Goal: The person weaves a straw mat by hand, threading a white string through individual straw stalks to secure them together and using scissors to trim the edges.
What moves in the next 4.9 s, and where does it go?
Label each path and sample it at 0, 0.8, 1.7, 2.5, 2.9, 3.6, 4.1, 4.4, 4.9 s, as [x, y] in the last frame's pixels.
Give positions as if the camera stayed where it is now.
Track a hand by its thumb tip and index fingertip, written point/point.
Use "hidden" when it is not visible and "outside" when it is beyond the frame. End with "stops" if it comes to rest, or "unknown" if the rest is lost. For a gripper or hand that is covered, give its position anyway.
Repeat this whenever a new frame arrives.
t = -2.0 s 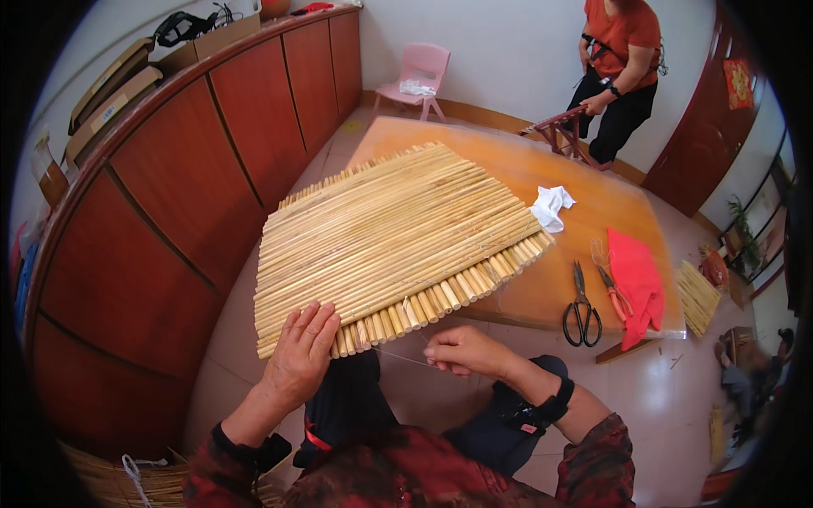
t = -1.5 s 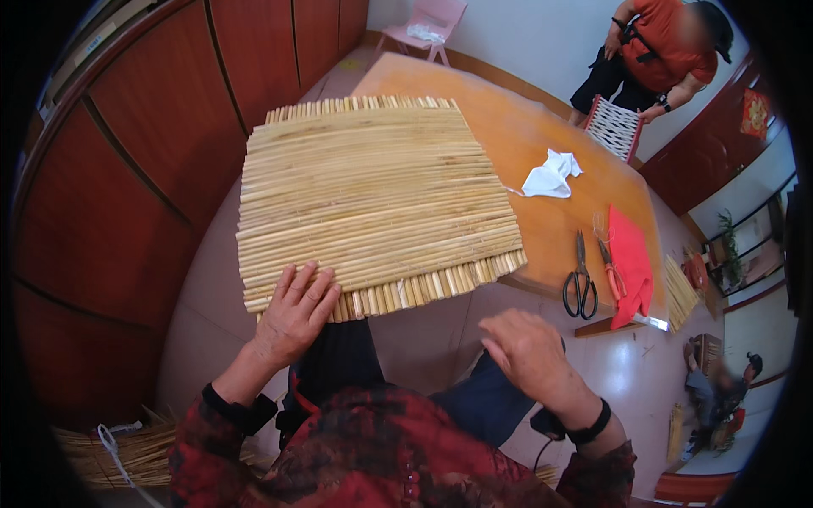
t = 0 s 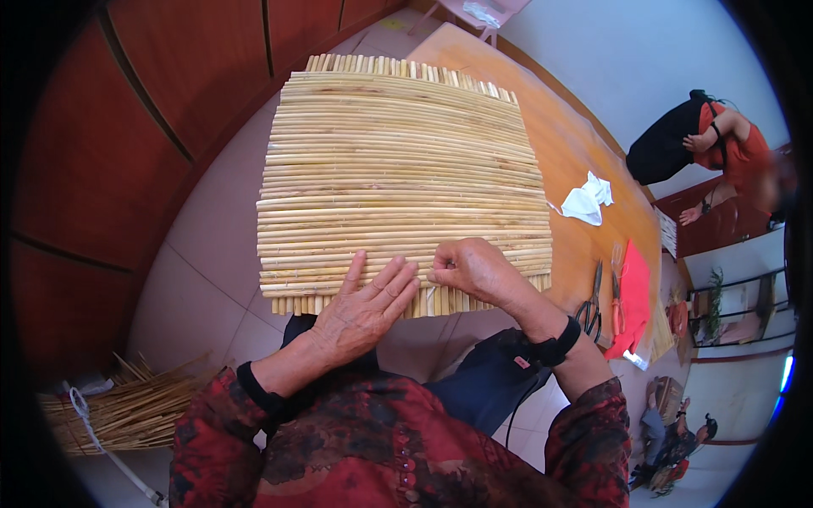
woven straw mat: [404, 188] [407, 190] hidden [419, 199] [431, 205] [521, 129] [490, 77] [491, 125] [482, 121]
white string with needle: [429, 292] [429, 298] [405, 325] [460, 359] [469, 342] [492, 285] [533, 176] [531, 201] [535, 228]
right hand: [436, 274]/[445, 268] [440, 301]/[446, 300] [405, 355]/[407, 349] [407, 444]/[399, 435] [403, 445]/[391, 430] [531, 334]/[522, 318] [509, 214]/[471, 204] [505, 205]/[466, 200] [558, 242]/[545, 241]

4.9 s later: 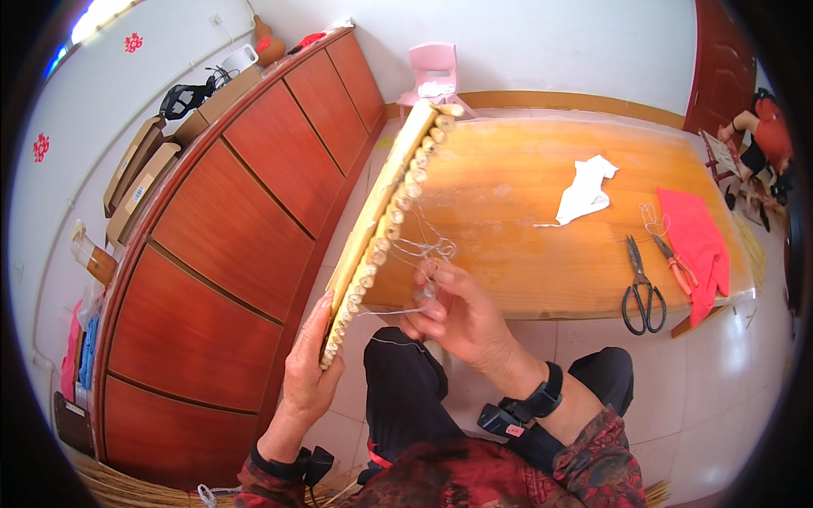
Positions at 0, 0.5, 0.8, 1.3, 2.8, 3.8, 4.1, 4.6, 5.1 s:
woven straw mat: [385, 222] [388, 219] [393, 219] [405, 216] [421, 281] [425, 287] [422, 289] [401, 286] [395, 287]
white string with needle: [413, 273] [416, 260] [426, 259] [469, 330] [566, 349] [615, 340] [612, 363] [593, 377] [557, 370]
left hand: [333, 350]/[331, 300] [339, 342]/[336, 294] [336, 342]/[337, 293] [345, 336]/[347, 286] [393, 377]/[402, 345] [387, 374]/[402, 341] [389, 372]/[405, 340] stops
right hand: [450, 270]/[432, 276] [413, 277]/[395, 283] [428, 277]/[424, 264] [522, 447]/[516, 439] [588, 354]/[581, 359] unknown

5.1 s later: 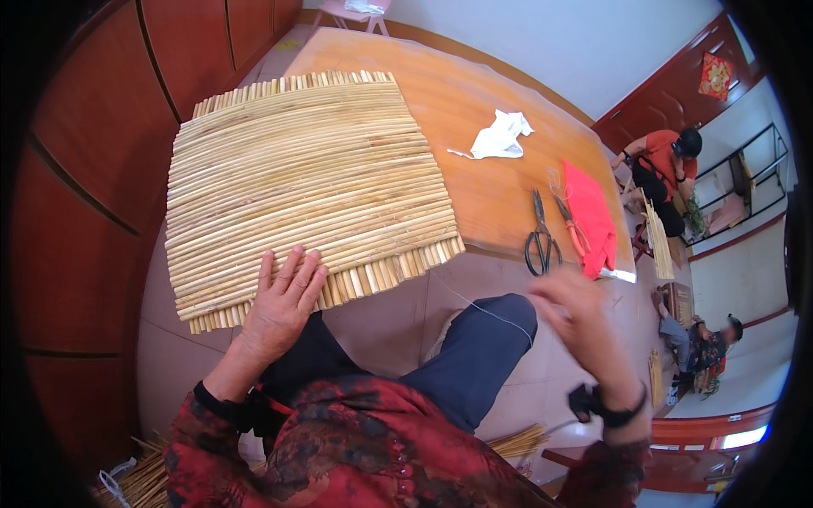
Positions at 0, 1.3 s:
white string with needle: [493, 314] [470, 309]
right hand: [545, 299]/[546, 291] [419, 276]/[424, 275]

